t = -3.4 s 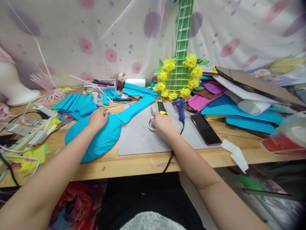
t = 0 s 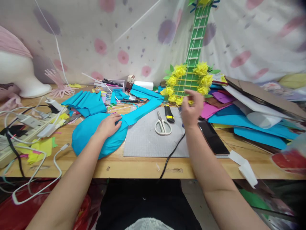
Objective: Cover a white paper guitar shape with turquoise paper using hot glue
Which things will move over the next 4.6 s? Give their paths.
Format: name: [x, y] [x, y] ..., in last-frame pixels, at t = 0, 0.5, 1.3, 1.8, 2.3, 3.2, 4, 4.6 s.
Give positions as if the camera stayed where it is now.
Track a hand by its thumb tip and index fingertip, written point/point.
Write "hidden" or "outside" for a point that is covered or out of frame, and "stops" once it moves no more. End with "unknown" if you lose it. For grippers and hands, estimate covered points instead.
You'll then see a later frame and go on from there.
blue hot glue gun: [181, 110] [185, 112] [174, 107] [142, 115] [137, 115] [134, 112] [134, 112] [132, 110]
right hand: [187, 97]/[183, 91] [179, 113]/[185, 110] [170, 107]/[170, 108] [138, 119]/[141, 121] [134, 121]/[138, 119] [131, 119]/[136, 117] [131, 119]/[136, 117] [129, 117]/[135, 115]

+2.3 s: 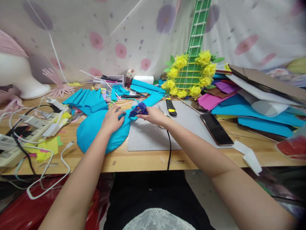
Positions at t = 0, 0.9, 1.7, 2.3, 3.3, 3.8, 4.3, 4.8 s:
blue hot glue gun: [139, 110] [136, 108] [135, 107] [134, 106] [129, 103] [135, 97] [187, 101] [191, 103]
right hand: [136, 116]/[140, 114] [133, 114]/[137, 113] [132, 114]/[137, 112] [131, 112]/[136, 111] [126, 109]/[131, 106] [130, 102]/[134, 104] [182, 104]/[184, 104] [188, 102]/[194, 94]

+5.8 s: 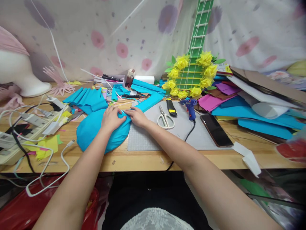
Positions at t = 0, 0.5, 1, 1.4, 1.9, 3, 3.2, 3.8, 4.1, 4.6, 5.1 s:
left hand: [124, 117]/[121, 115] [121, 114]/[122, 114] [121, 114]/[122, 115] [119, 115]/[122, 115] [116, 114]/[120, 115] [119, 115]/[124, 104] [119, 114]/[122, 101] [120, 110]/[119, 112] [118, 107]/[116, 115] [116, 106]/[115, 116] [121, 110]/[117, 115]

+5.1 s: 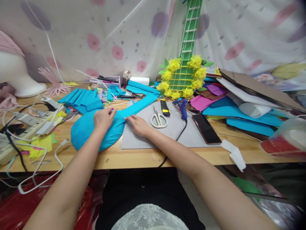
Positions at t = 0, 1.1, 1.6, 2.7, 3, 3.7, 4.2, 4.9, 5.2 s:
turquoise-covered paper guitar shape: [108, 123] [108, 123] [109, 123] [121, 112] [125, 114] [120, 100] stops
blue hot glue gun: [182, 105] [182, 105] [182, 105] [197, 103] [187, 103] [189, 103] [155, 106] [148, 107] [148, 107]
left hand: [115, 109]/[112, 115] [126, 120]/[123, 114] [125, 122]/[123, 113] [136, 116]/[140, 105] [140, 121]/[142, 108] [127, 109]/[133, 95] unknown
right hand: [131, 124]/[125, 119] [131, 125]/[126, 123] [154, 105]/[151, 102] [189, 105]/[191, 103] [180, 105]/[181, 105] [181, 105]/[182, 104] [152, 110]/[152, 112] [144, 111]/[145, 115] [143, 111]/[145, 116]

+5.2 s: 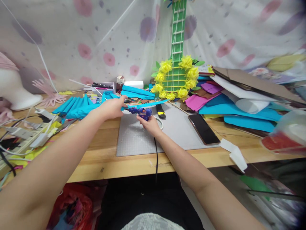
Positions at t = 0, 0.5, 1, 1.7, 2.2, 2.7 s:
right hand: [136, 116]/[139, 121] [136, 116]/[138, 119] [136, 117]/[138, 119] [139, 115]/[141, 115] stops

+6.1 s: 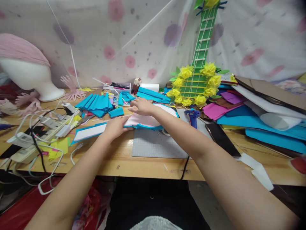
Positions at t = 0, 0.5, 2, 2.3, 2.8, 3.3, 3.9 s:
turquoise-covered paper guitar shape: [138, 119] [146, 120] [147, 119] stops
left hand: [132, 127]/[131, 116] [137, 129]/[135, 120] [141, 128]/[142, 123] [141, 128]/[142, 124] [141, 128]/[139, 124] stops
right hand: [129, 110]/[132, 108] [145, 128]/[141, 125] [144, 128]/[142, 126] [144, 129]/[142, 126] [144, 129]/[142, 128] [144, 128]/[143, 126] [144, 123]/[143, 124]

